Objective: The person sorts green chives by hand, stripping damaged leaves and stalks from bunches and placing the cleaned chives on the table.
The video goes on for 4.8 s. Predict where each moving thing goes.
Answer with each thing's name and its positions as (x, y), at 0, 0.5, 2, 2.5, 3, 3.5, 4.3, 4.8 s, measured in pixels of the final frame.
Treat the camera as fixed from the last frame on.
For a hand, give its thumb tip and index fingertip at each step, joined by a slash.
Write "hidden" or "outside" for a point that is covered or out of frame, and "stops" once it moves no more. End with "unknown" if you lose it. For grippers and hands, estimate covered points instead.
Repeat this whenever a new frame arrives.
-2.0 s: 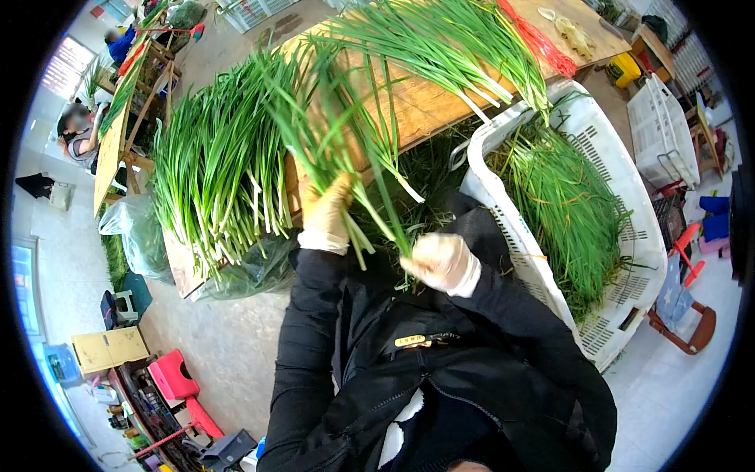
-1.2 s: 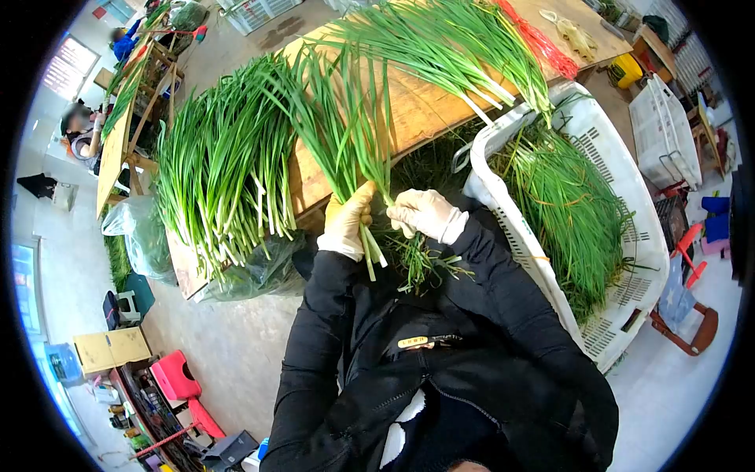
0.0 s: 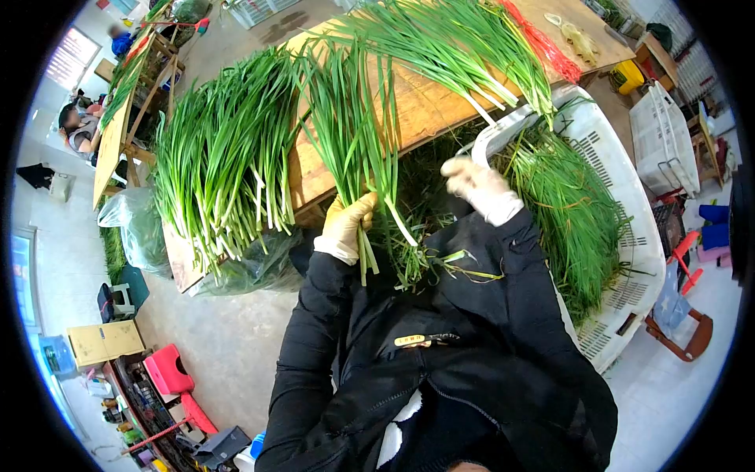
small bunch of green chives: (346, 136) (326, 136) (334, 135) (353, 132) (309, 98) (195, 146) hidden hidden
bunch of white-stemmed green chives: (427, 52) (427, 52) (427, 52) (427, 52) (427, 52) (427, 52) (413, 68) (414, 96)
left hand: (373, 194)/(370, 187) (364, 186)/(365, 176) (368, 183)/(370, 168) (395, 195)/(386, 189) (351, 151)/(339, 131) (209, 188)/(174, 167) (425, 137)/(402, 119) (405, 150)/(403, 120)
right hand: (450, 178)/(451, 177) (422, 229)/(403, 238) (432, 294)/(439, 284) (390, 220)/(394, 221) (428, 276)/(437, 269) (482, 148)/(492, 141) (453, 109)/(451, 122) (486, 99)/(484, 104)

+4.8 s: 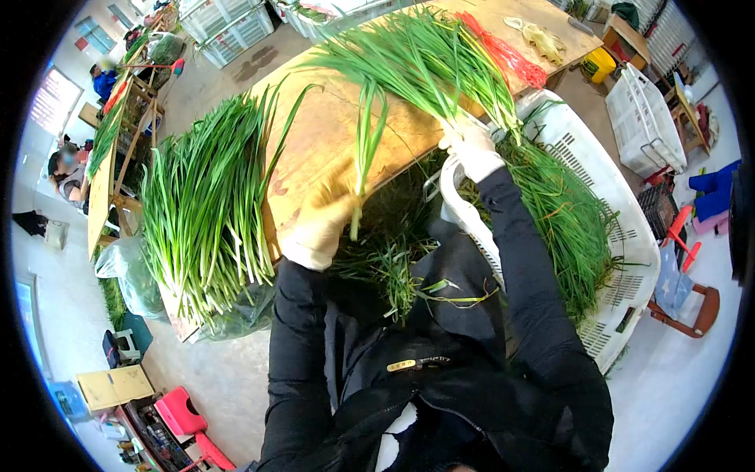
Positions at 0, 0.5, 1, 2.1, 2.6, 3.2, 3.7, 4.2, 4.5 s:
bunch of white-stemmed green chives: (367, 142) (335, 165) (331, 175) (312, 159) (323, 184) (315, 166) (326, 179) (317, 169) (318, 173)
left hand: (361, 201)/(359, 167) (371, 232)/(374, 208) (354, 220)/(361, 213) (311, 205)/(328, 197) (351, 258)/(364, 223) (363, 247)/(356, 247) (363, 248)/(365, 233) (363, 243)/(372, 225) (358, 240)/(371, 225)
right hand: (445, 128)/(445, 132) (408, 176)/(418, 146) (377, 241)/(392, 231) (649, 92)/(609, 56) (403, 158)/(392, 128) (336, 240)/(341, 215) (324, 137)/(335, 136) (331, 168)/(334, 162) (290, 107)/(293, 106)

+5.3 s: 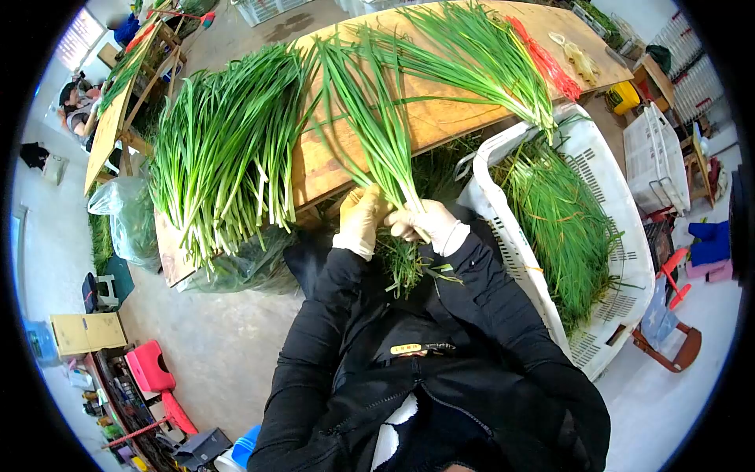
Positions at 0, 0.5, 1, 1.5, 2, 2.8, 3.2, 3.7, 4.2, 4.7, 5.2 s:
bunch of white-stemmed green chives: (375, 132) (378, 138) (340, 93) (373, 108) (348, 125) (361, 138) (362, 135) (352, 125) (353, 137) (358, 126) (340, 108)
left hand: (375, 186)/(379, 191) (396, 200)/(407, 196) (359, 144)/(368, 133) (398, 148)/(419, 152) (383, 175)/(403, 172) (406, 194)/(411, 186) (402, 195)/(406, 180) (393, 186)/(396, 174) (384, 206)/(393, 203) (379, 196)/(400, 187) (356, 171)/(378, 171)
right hand: (399, 215)/(390, 223) (397, 217)/(390, 223) (465, 141)/(462, 115) (512, 105)/(511, 99) (464, 153)/(475, 162) (412, 209)/(419, 211) (427, 188)/(439, 194) (412, 203)/(412, 201) (396, 188)/(392, 179) (476, 189)/(470, 174) (493, 132)/(488, 134)

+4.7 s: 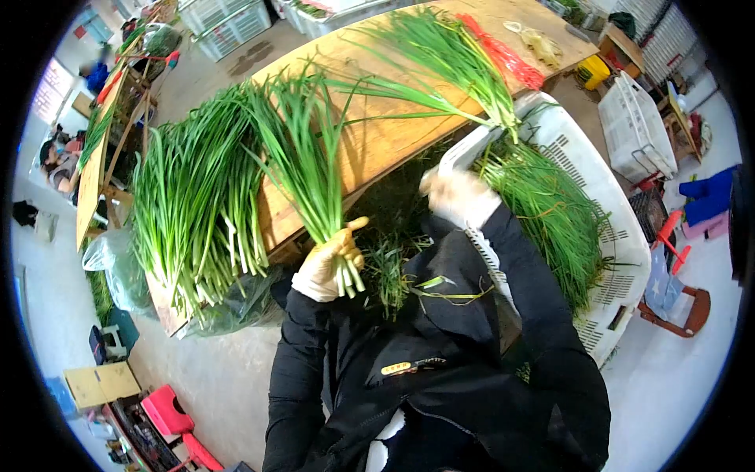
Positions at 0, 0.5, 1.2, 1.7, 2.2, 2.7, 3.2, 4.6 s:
bunch of white-stemmed green chives: (307, 168) (285, 155) (310, 168) (300, 165) (292, 171) (310, 172) (305, 171) (296, 173)
left hand: (337, 235)/(360, 220) (311, 214)/(332, 210) (356, 224)/(358, 216) (349, 212)/(352, 203) (347, 229)/(353, 214) (362, 232)/(364, 221) (362, 231)/(365, 223) (337, 236)/(351, 221)
right hand: (439, 205)/(432, 191) (445, 146)/(441, 149) (364, 233)/(372, 230) (400, 297)/(400, 295) (396, 234)/(379, 245) (391, 255)/(393, 255) (395, 238)/(389, 233) (377, 243)/(373, 249)

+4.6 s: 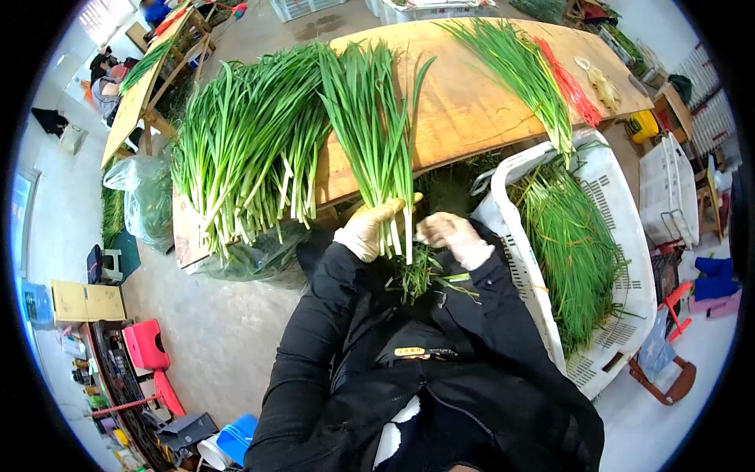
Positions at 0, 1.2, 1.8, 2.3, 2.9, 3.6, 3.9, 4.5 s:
bunch of white-stemmed green chives: (372, 136) (375, 138) (384, 140) (370, 132) (362, 112) (222, 25) (290, 62) (360, 78)
left hand: (398, 205)/(410, 196) (407, 204)/(415, 194) (412, 202)/(417, 195) (382, 199)/(392, 187) (416, 174)/(424, 179) (242, 60)/(249, 61) (310, 132)/(302, 120) (382, 147)/(382, 118)
right hand: (430, 223)/(422, 229) (429, 221)/(421, 224) (423, 226)/(420, 229) (505, 207)/(499, 215) (564, 157)/(561, 142) (433, 254)/(435, 242) (412, 241)/(413, 232) (541, 138)/(544, 136)

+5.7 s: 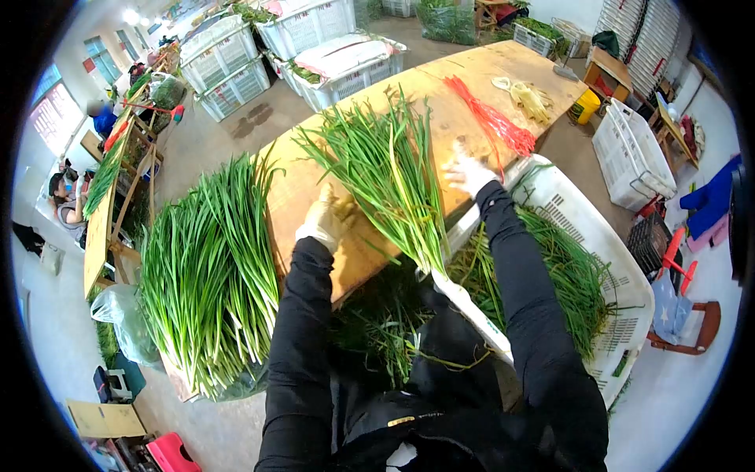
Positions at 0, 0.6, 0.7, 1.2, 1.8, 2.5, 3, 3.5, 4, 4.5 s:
bunch of chives with yellowed leaves: (389, 183) (348, 115) (348, 97) (346, 107) (313, 128) (477, 270) (458, 297) (555, 274) (502, 387) (498, 364)
left hand: (326, 182)/(335, 195) (358, 108)/(360, 97) (359, 76)/(358, 61) (366, 31)/(367, 2) (259, 19)/outside (381, 366)/(390, 356) (349, 371)/(362, 365) (335, 335)/(342, 336) (399, 364)/(425, 342) (384, 373)/(388, 369)
right hand: (456, 142)/(447, 161) (340, 172)/(339, 125) (344, 158)/(338, 95) (298, 58)/(306, 31) (303, 24)/(277, 3) (567, 70)/(544, 65) (568, 145)/(551, 137) (688, 154)/(676, 136) (684, 286)/(678, 313) (654, 230)/(650, 248)

